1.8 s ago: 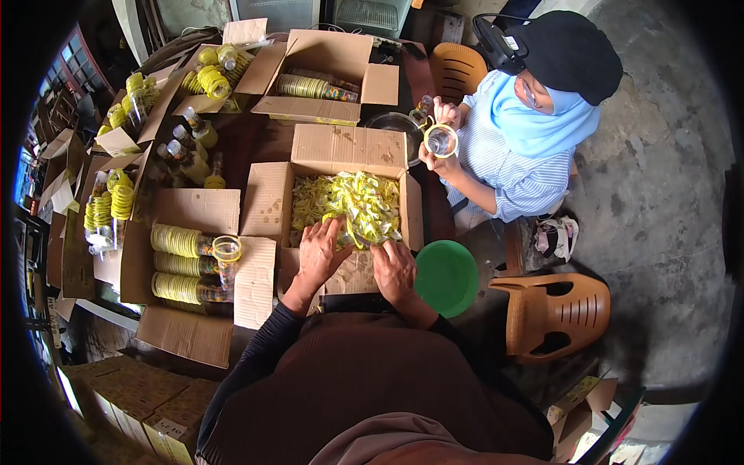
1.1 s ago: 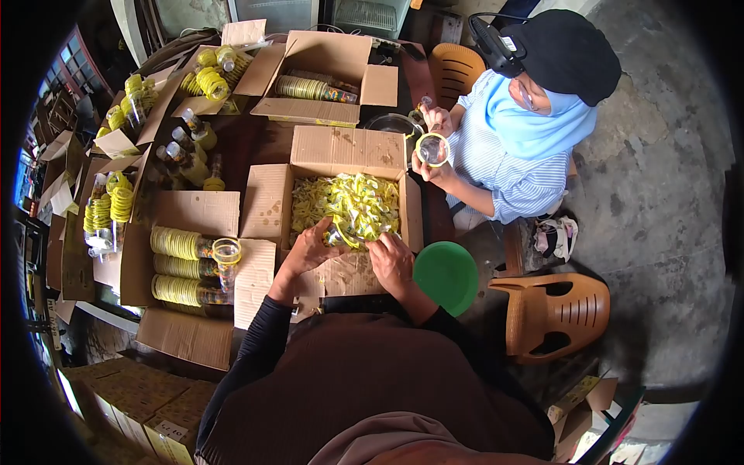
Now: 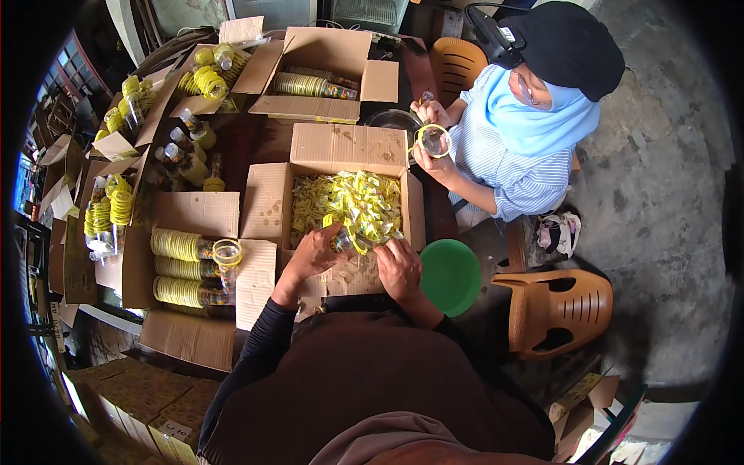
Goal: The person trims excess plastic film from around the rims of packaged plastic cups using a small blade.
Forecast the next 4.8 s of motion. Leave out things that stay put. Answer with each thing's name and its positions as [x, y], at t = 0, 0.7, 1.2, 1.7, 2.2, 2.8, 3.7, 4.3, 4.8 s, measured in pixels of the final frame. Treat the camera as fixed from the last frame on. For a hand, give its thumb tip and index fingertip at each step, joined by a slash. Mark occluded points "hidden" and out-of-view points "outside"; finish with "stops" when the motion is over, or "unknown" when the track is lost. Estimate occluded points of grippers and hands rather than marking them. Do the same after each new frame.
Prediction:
clear plastic cup with yellow rim: [348, 238] [348, 236] [347, 235] [348, 237] [347, 238] [352, 250] [348, 259] [340, 245] [330, 246]
small metal blade: [369, 243] [369, 240] [371, 242] [372, 244] [362, 264] [371, 270] stops
left hand: [351, 251]/[343, 224] [353, 252]/[346, 222] [348, 248]/[342, 228] [357, 256]/[349, 230] [348, 253]/[340, 223] [353, 262]/[350, 231] [342, 268]/[347, 250] [348, 247]/[334, 240] [342, 258]/[324, 225]
right hand: [378, 250]/[376, 245] [376, 244]/[378, 243] [379, 244]/[379, 242] [379, 241]/[380, 239] [369, 270]/[371, 260] [367, 241]/[376, 231] [352, 234]/[348, 236] [349, 210]/[353, 225] [383, 218]/[394, 213]

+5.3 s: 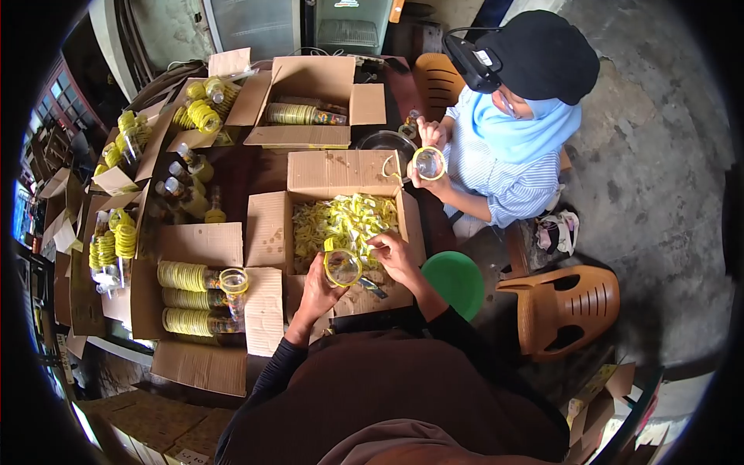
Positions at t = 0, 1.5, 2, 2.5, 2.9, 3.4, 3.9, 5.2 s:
clear plastic cup with yellow rim: [342, 267] [328, 258] [323, 260] [332, 262] [335, 266] [333, 254] [335, 257] [346, 262]
small metal blade: [373, 287] [367, 279] [375, 276] [375, 275] [374, 267] [373, 256] [364, 258] [375, 248]
left hand: [346, 280]/[326, 249] [349, 268]/[329, 243] [343, 269]/[324, 245] [342, 274]/[329, 246] [348, 276]/[334, 250] [343, 264]/[324, 243] [353, 261]/[316, 243] [361, 270]/[331, 246]
right hand: [377, 247]/[373, 239] [371, 287]/[373, 265] [373, 271]/[375, 264] [377, 263]/[383, 254] [374, 268]/[378, 261] [375, 261]/[377, 255] [369, 264]/[372, 256] [379, 253]/[381, 247]

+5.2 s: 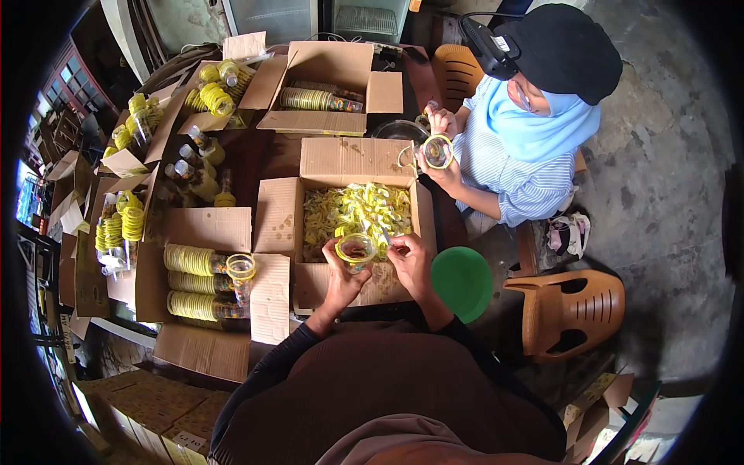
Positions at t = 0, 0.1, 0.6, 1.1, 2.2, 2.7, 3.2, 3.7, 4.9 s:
clear plastic cup with yellow rim: [356, 252] [353, 249] [362, 262] [364, 264] [359, 264] [361, 268] [367, 269] [363, 263] [362, 264]
small metal blade: [386, 241] [386, 241] [372, 256] [375, 255] [368, 253] [374, 259] [382, 252] [378, 255] [378, 256]
left hand: [371, 261]/[341, 236] [368, 261]/[348, 236] [365, 277]/[353, 246] [364, 277]/[349, 256] [350, 284]/[346, 268] [344, 276]/[344, 263] [348, 264]/[354, 255] [344, 256]/[348, 253] [344, 258]/[349, 252]
right hand: [390, 245]/[392, 239] [392, 247]/[393, 240] [390, 259]/[385, 252] [392, 261]/[384, 254] [378, 256]/[373, 251] [387, 260]/[385, 258] [391, 254]/[389, 250] [388, 258]/[385, 255] [387, 262]/[384, 260]

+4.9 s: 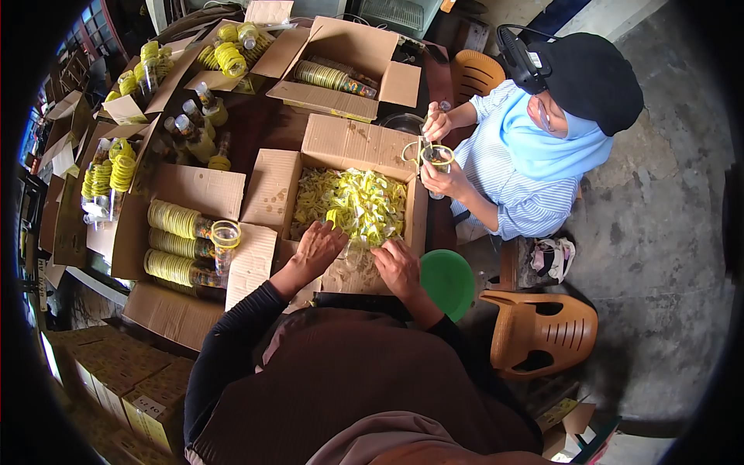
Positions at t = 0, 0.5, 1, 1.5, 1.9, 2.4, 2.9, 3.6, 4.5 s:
left hand: [333, 242]/[340, 236] [335, 240]/[338, 241] [338, 245]/[345, 240] [333, 248]/[348, 238] [339, 249]/[350, 241] [340, 247]/[348, 241] [329, 245]/[341, 235] [336, 259]/[335, 229] [332, 258]/[345, 239]

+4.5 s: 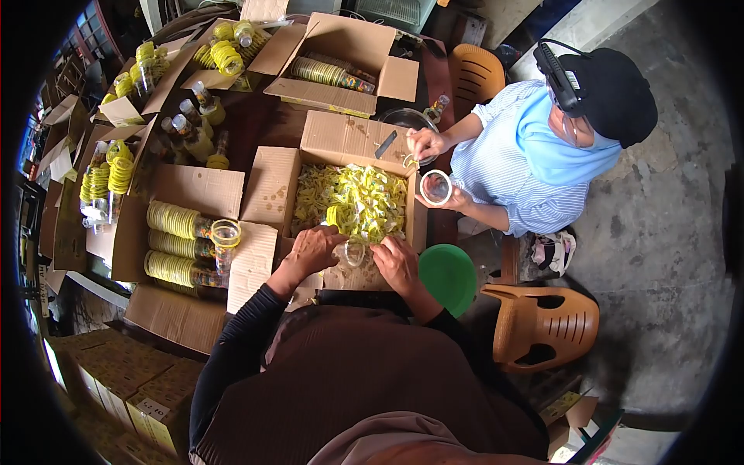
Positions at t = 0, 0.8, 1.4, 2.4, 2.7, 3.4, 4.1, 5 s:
clear plastic cup with yellow rim: [351, 250] [351, 252] [350, 251] [351, 250] [351, 249] [349, 250] [349, 244] [337, 240]
small metal blade: [364, 242] [367, 244] [367, 243] [366, 242] [366, 242] [366, 243] hidden [399, 243]
right hand: [377, 251]/[375, 246] [377, 251]/[376, 247] [376, 250]/[375, 246] [374, 250]/[374, 246] [375, 250]/[374, 247] [376, 252]/[376, 249] [371, 239]/[373, 238] [399, 246]/[400, 241]

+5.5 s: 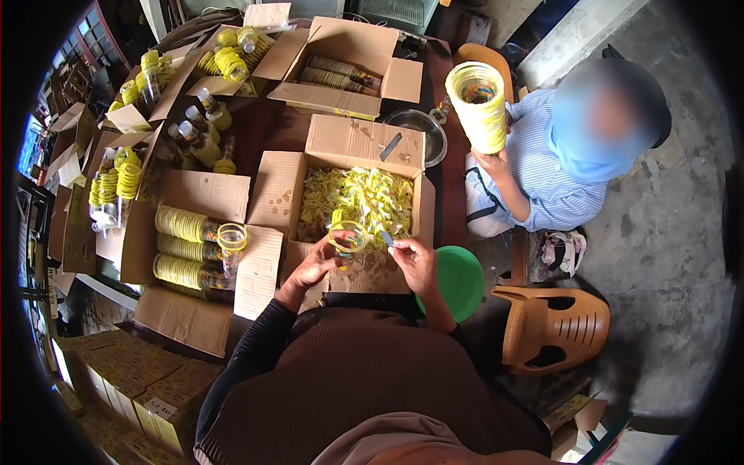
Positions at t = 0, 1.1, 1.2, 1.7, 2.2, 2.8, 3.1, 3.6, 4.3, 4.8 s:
clear plastic cup with yellow rim: [345, 241] [357, 263] [356, 263] [350, 262] [345, 251] [339, 244] [319, 232] [341, 250] [341, 268] [344, 268]
small metal blade: [387, 239] [371, 250] [369, 250] [365, 251] [358, 236] [380, 233] [370, 229] [359, 236] [358, 232] [364, 235]
left hand: [347, 261]/[352, 232] [361, 275]/[361, 240] [357, 274]/[361, 240] [343, 271]/[349, 242] [343, 266]/[343, 236] [344, 265]/[337, 227] [332, 246]/[325, 216] [331, 243]/[327, 211] [339, 246]/[347, 235] [343, 249]/[335, 233]
right hand: [390, 248]/[393, 243] [389, 256]/[385, 250] [388, 255]/[384, 249] [385, 255]/[381, 251] [364, 241]/[366, 235] [381, 236]/[383, 228] [374, 239]/[378, 232] [369, 245]/[372, 237] [379, 231]/[376, 226] [377, 236]/[376, 231]

